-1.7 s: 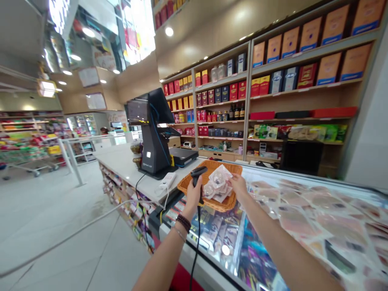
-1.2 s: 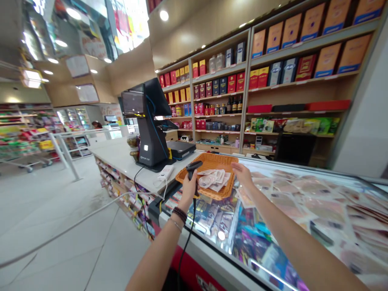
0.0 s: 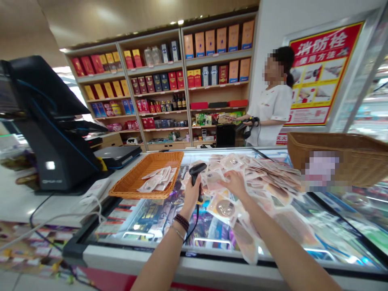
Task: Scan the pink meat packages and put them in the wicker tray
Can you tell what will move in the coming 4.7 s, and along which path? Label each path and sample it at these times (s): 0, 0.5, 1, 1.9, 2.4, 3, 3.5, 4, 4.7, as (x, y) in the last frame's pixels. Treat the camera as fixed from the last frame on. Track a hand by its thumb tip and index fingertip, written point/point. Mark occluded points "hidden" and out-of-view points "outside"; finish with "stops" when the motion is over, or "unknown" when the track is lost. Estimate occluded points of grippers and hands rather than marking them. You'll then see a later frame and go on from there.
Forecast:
black barcode scanner: (196, 172) (198, 172) (206, 173) (194, 165) (145, 163) (135, 176) (176, 165) (196, 172) (205, 173)
pink meat package: (217, 179) (221, 174) (226, 172) (221, 166) (174, 163) (155, 176) hidden hidden hidden
pink meat package: hidden hidden hidden hidden hidden hidden (217, 183) (216, 180) (227, 171)
left hand: (203, 173)/(199, 180) (204, 174)/(200, 183) (209, 176)/(207, 184) (199, 166)/(198, 174) (151, 162)/(151, 175) (140, 175)/(141, 187) (181, 165)/(179, 174) (201, 174)/(199, 183) (208, 177)/(205, 185)
right hand: (216, 179)/(223, 178) (227, 171)/(230, 175) (234, 168)/(235, 172) (228, 161)/(231, 165) (181, 158)/(186, 160) (182, 168)/(181, 165) (225, 165)/(227, 165) (218, 182)/(219, 178) (230, 168)/(233, 174)

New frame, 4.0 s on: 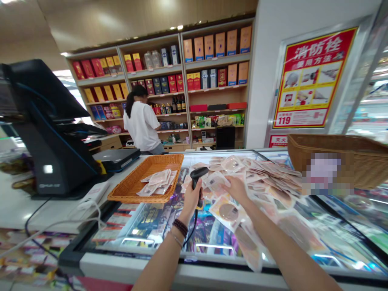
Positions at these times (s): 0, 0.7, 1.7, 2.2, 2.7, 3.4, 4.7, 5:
black barcode scanner: (197, 175) (206, 176) (202, 173) (160, 167) (127, 182) (169, 167) (200, 177) (200, 177)
pink meat package: (216, 183) (228, 173) (227, 173) (195, 161) (159, 176) hidden hidden hidden
pink meat package: hidden hidden hidden hidden hidden (212, 189) (215, 180) (215, 180)
left hand: (202, 177)/(199, 186) (209, 180)/(206, 188) (206, 176)/(203, 185) (165, 166)/(165, 178) (131, 181)/(134, 192) (175, 168)/(173, 178) (204, 181)/(199, 189) (203, 181)/(199, 190)
right hand: (218, 185)/(220, 181) (231, 171)/(234, 176) (232, 169)/(234, 174) (200, 158)/(203, 161) unknown

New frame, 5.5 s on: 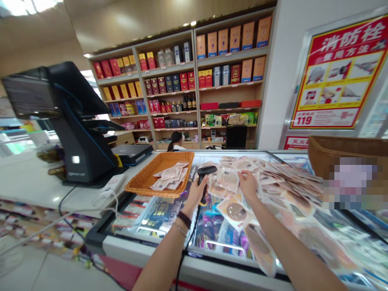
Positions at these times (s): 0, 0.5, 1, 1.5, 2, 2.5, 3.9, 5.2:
black barcode scanner: (205, 172) (169, 165) (140, 176) (168, 168) (211, 168) (220, 174) (218, 174) hidden
pink meat package: (228, 179) (200, 176) (174, 172) hidden hidden hidden hidden hidden
pink meat package: hidden hidden hidden hidden (250, 179) (248, 168) (243, 168) (173, 172)
left hand: (210, 174)/(206, 182) (173, 166)/(173, 175) (145, 175)/(146, 185) (174, 168)/(171, 178) (217, 170)/(212, 179) (225, 179)/(221, 186) (223, 178)/(217, 185) unknown

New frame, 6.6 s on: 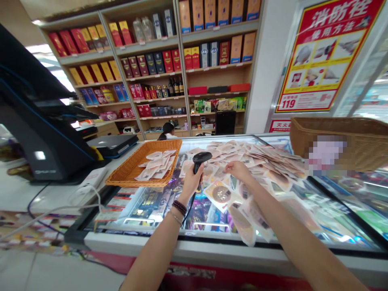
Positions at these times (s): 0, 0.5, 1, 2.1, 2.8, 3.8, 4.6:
black barcode scanner: (201, 159) (201, 158) (207, 160) (179, 150) (119, 167) (190, 159) (201, 160)
pink meat package: (221, 171) (221, 169) (226, 152) (211, 143) (159, 157) hidden hidden
pink meat package: hidden hidden hidden hidden hidden (205, 173) (218, 161)
left hand: (206, 163)/(200, 171) (206, 163)/(201, 171) (210, 166)/(206, 172) (183, 153)/(182, 161) (125, 166)/(128, 178) (194, 161)/(191, 169) (205, 165)/(200, 171)
right hand: (222, 171)/(225, 171) (223, 165)/(230, 166) (230, 154)/(234, 158) (214, 143)/(219, 147) (170, 158)/(171, 157) (213, 170)/(217, 171) (225, 154)/(231, 159)

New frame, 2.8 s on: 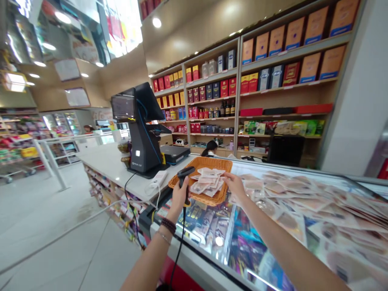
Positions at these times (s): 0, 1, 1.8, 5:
black barcode scanner: (184, 175) (248, 186) (263, 191) (263, 203)
pink meat package: hidden (268, 209) (292, 201) (203, 186)
left hand: (190, 175)/(187, 186) (255, 190)/(247, 198) (270, 199)/(259, 204) (270, 212)/(257, 216)
right hand: (222, 177)/(223, 176) (273, 208)/(279, 211) (298, 193)/(306, 202) unknown

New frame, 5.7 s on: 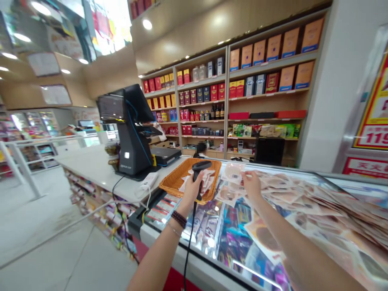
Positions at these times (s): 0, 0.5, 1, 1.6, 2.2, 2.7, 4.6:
black barcode scanner: (200, 168) (167, 176) (188, 169) (234, 180) (246, 189) (257, 196) hidden
pink meat package: (234, 172) (191, 176) (202, 179) hidden hidden hidden hidden
pink meat package: (267, 238) (267, 238) (267, 238) (266, 225) (265, 213) stops
pink meat package: hidden hidden hidden hidden (270, 188) (270, 187) (203, 176)
left hand: (205, 171)/(201, 181) (172, 175)/(170, 184) (194, 170)/(190, 180) (241, 183)/(233, 191) (252, 195)/(243, 202) (262, 204)/(251, 210) unknown
right hand: (239, 169)/(243, 175) (198, 176)/(198, 173) (241, 169)/(242, 171) unknown

